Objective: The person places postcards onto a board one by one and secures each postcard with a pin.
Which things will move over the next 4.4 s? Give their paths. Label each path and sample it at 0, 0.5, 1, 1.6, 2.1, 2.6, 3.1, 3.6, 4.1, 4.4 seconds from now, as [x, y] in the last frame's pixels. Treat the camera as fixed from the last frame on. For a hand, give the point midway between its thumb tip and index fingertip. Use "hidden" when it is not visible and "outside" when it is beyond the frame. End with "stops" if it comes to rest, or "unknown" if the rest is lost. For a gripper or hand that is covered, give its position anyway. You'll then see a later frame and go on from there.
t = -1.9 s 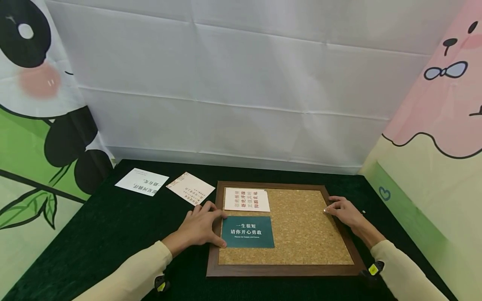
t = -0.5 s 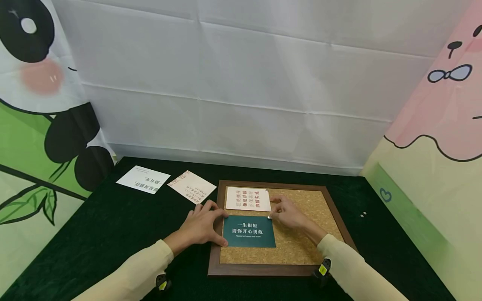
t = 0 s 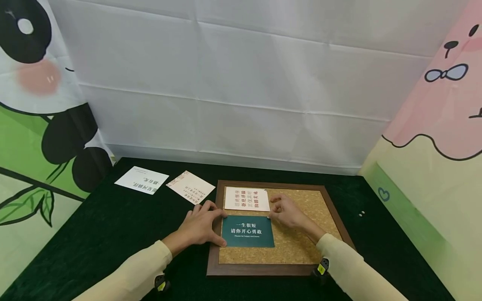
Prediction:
left hand: [221, 229] [221, 229] [222, 228] [198, 206] [128, 184] [118, 187] [130, 184] [165, 187] stops

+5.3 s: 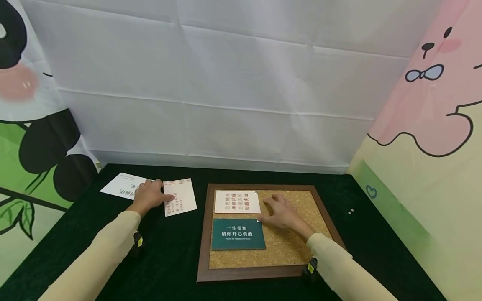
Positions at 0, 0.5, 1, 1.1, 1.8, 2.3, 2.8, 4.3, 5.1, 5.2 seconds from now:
cream postcard with red writing: [180, 196] [181, 197] [178, 196] [178, 196] [178, 196] [178, 196] [177, 194] [210, 177] [247, 184] [251, 186]
left hand: [161, 192] [166, 201] [161, 199] [159, 201] [157, 211] [156, 210] [148, 203] [181, 176] [220, 179] [224, 180]

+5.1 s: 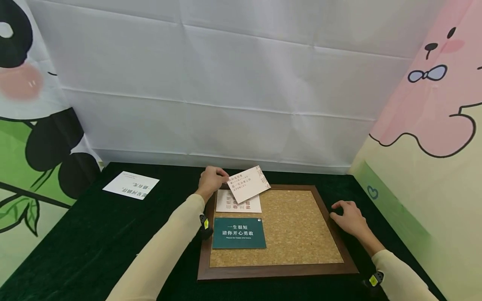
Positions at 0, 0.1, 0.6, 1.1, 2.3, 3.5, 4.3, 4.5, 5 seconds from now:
cream postcard with red writing: [249, 184] [253, 185] [273, 192] [285, 198] [292, 203] stops
left hand: [222, 178] [226, 179] [247, 182] [260, 186] [267, 190] [273, 205] stops
right hand: [324, 211] [329, 212] [346, 217] [346, 218] [345, 220] [346, 210] [342, 212] [341, 210] [337, 214]

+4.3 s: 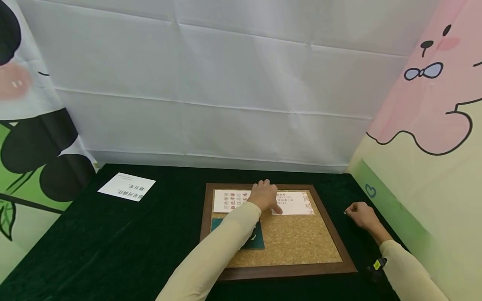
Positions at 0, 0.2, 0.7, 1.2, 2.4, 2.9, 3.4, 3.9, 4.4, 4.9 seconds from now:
white push pin: [345, 213] [345, 213] [344, 214] [336, 208] [304, 193] [304, 193] [304, 193] hidden hidden hidden
left hand: [271, 206] [271, 206] [271, 207] [271, 207] [271, 207] [271, 207] [271, 207] [271, 208] [264, 201] [190, 176]
right hand: [340, 212] [339, 210] [336, 213] [329, 209] [300, 195] [302, 195] [299, 195] [302, 190] stops

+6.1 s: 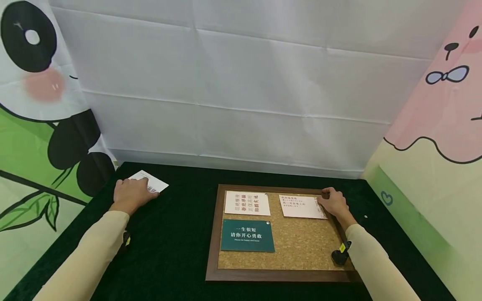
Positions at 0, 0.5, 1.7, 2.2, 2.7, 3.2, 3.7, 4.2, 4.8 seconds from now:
white postcard with dark writing: [142, 186] [139, 189] [159, 188] [160, 188] [159, 187] [161, 183] [164, 177] [193, 174] [241, 182]
left hand: [147, 188] [140, 194] [141, 192] [136, 197] [133, 196] [132, 185] [135, 179] [163, 174] [210, 178]

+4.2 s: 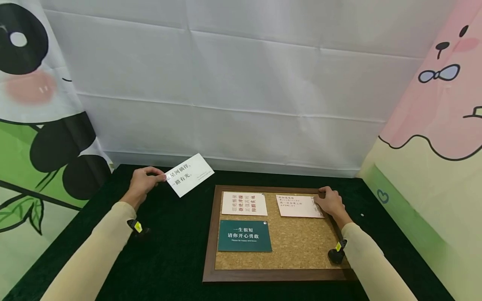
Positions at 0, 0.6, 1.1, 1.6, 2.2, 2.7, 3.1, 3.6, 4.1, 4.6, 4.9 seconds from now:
white postcard with dark writing: [189, 175] [237, 182] [263, 192] [279, 204] [295, 225] [304, 237] stops
left hand: [159, 176] [207, 179] [233, 185] [249, 194] [264, 212] [271, 222] [272, 223] [276, 230] [273, 239] stops
right hand: [311, 194] [311, 194] [311, 194] [311, 194] [311, 194] [311, 195] [311, 194] [311, 194] [312, 194] [341, 199] [352, 210]

